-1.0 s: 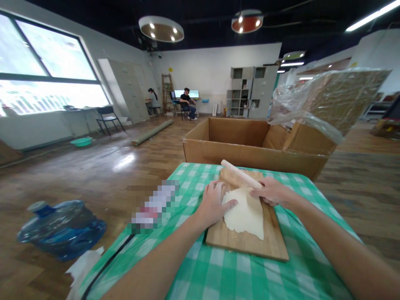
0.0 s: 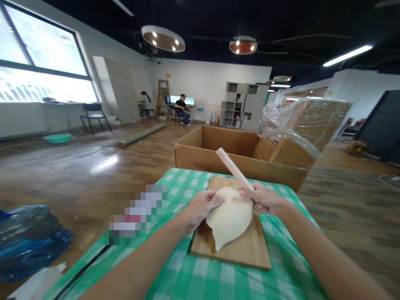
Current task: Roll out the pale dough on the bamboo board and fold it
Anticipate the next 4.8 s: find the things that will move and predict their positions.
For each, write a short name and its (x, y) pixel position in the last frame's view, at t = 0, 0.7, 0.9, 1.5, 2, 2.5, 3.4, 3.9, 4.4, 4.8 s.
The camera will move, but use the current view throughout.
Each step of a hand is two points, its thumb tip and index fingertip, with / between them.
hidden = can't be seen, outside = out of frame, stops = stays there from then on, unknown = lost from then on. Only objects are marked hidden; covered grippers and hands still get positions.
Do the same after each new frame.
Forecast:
wooden rolling pin: (236, 172) (237, 180) (230, 178) (224, 204) (224, 213) (222, 207) (225, 214) (221, 201) (221, 200) (224, 210)
left hand: (226, 199)/(229, 200) (217, 201)/(218, 191) (208, 194)/(211, 188) (212, 201)/(216, 200) (212, 209)/(212, 208) (216, 198)/(215, 193) (214, 214)/(215, 202) (212, 194)/(216, 188) (214, 193)/(216, 187) (215, 205)/(214, 193)
right hand: (240, 195)/(246, 197) (242, 196)/(253, 202) (241, 187)/(252, 201) (232, 204)/(238, 209) (232, 230)/(233, 204) (232, 210)/(231, 195) (231, 229)/(236, 200) (228, 193)/(232, 185) (228, 192)/(231, 185) (230, 212)/(234, 193)

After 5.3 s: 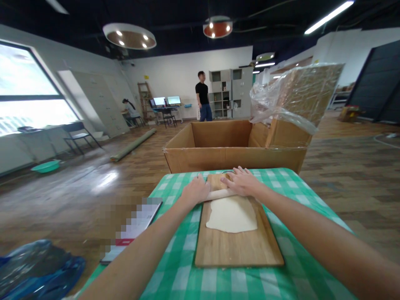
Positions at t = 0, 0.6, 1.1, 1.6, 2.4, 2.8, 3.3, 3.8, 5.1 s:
wooden rolling pin: (219, 194) (217, 199) (222, 209) (217, 192) (219, 209) (219, 204) (220, 190) (218, 188) (222, 213)
left hand: (208, 183)/(206, 181) (210, 193)/(211, 188) (211, 208)/(207, 194) (208, 183)/(210, 177) (208, 207)/(208, 195) (210, 199)/(210, 188) (210, 177)/(210, 173) (207, 175)/(209, 173) (217, 225)/(208, 200)
right hand: (223, 181)/(226, 177) (222, 196)/(230, 182) (223, 219)/(229, 193) (218, 183)/(225, 176) (217, 229)/(227, 196) (220, 212)/(227, 190) (223, 181)/(229, 175) (227, 178)/(230, 177) (233, 243)/(236, 203)

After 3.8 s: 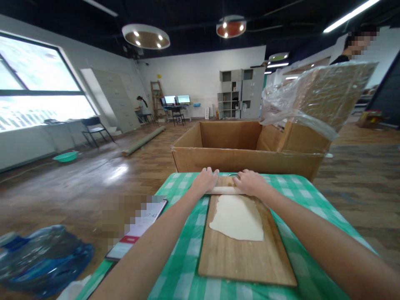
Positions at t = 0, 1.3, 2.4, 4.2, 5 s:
wooden rolling pin: (225, 191) (229, 219) (231, 201) (230, 198) (235, 205)
left hand: (214, 176)/(215, 174) (223, 231)/(214, 203) (223, 199)/(225, 192) unknown
right hand: (235, 181)/(238, 180) (241, 254)/(244, 210) (238, 195)/(241, 184) (236, 191)/(238, 179) (243, 203)/(242, 189)

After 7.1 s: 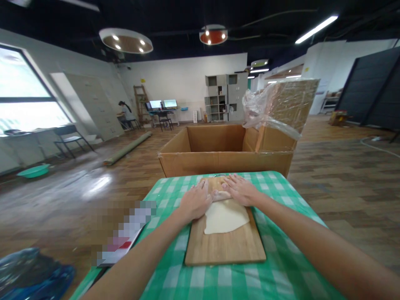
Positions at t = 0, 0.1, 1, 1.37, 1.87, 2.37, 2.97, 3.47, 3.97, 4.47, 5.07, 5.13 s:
wooden rolling pin: (220, 196) (219, 194) (220, 200) (224, 212) (222, 195) (221, 190) (220, 209) (219, 217) (209, 198) (213, 204) (218, 225) (218, 224)
left hand: (215, 193)/(211, 184) (215, 189)/(210, 179) (219, 199)/(210, 187) (223, 237)/(215, 205) (218, 195)/(211, 183) (217, 186)/(210, 179) (215, 217)/(210, 199) (215, 240)/(204, 214) (202, 193)/(201, 185) (207, 202)/(201, 193) (220, 258)/(206, 220) (220, 254)/(205, 218)
right hand: (225, 190)/(222, 182) (224, 187)/(222, 180) (226, 196)/(230, 183) (236, 239)/(235, 205) (228, 188)/(224, 182) (227, 183)/(222, 179) (230, 229)/(232, 201) (235, 240)/(229, 206) (212, 187)/(214, 182) (217, 204)/(222, 187) (238, 271)/(232, 218) (238, 266)/(231, 216)

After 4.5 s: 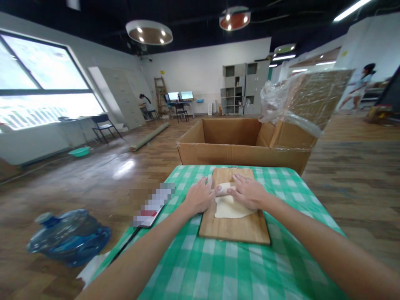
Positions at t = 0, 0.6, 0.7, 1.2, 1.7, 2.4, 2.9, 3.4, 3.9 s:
wooden rolling pin: (224, 191) (227, 208) (228, 207) (223, 187) (223, 187) (229, 208) (227, 190) (225, 185) (228, 197)
left hand: (219, 188)/(214, 181) (228, 235)/(217, 203) (228, 232)/(216, 201) (220, 183)/(212, 173) unknown
right hand: (227, 191)/(232, 177) (243, 246)/(240, 204) (243, 242)/(240, 202) (227, 183)/(224, 180) (227, 182)/(228, 178) (243, 249)/(240, 207) (232, 187)/(230, 178) (230, 177)/(227, 175) (234, 206)/(236, 188)

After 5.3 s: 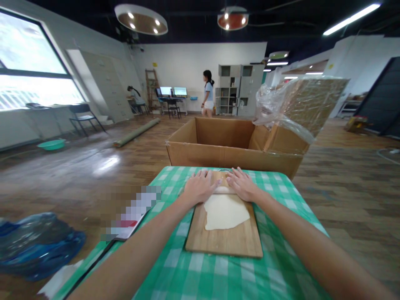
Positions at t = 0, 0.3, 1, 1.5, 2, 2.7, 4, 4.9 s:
wooden rolling pin: (223, 190) (222, 196) (228, 192) (234, 209) (233, 190) (234, 201) (217, 189) (218, 198)
left hand: (220, 184)/(213, 175) (218, 189)/(211, 176) (215, 226)/(225, 219) (221, 201)/(221, 188) (227, 179)/(224, 170) (229, 201)/(224, 188) (209, 184)/(211, 180) (212, 197)/(209, 186)
right hand: (229, 182)/(226, 175) (229, 197)/(227, 188) (245, 203)/(243, 196) (253, 215)/(246, 203) (243, 184)/(239, 179) (241, 205)/(246, 190) (225, 176)/(231, 173) (224, 199)/(229, 186)

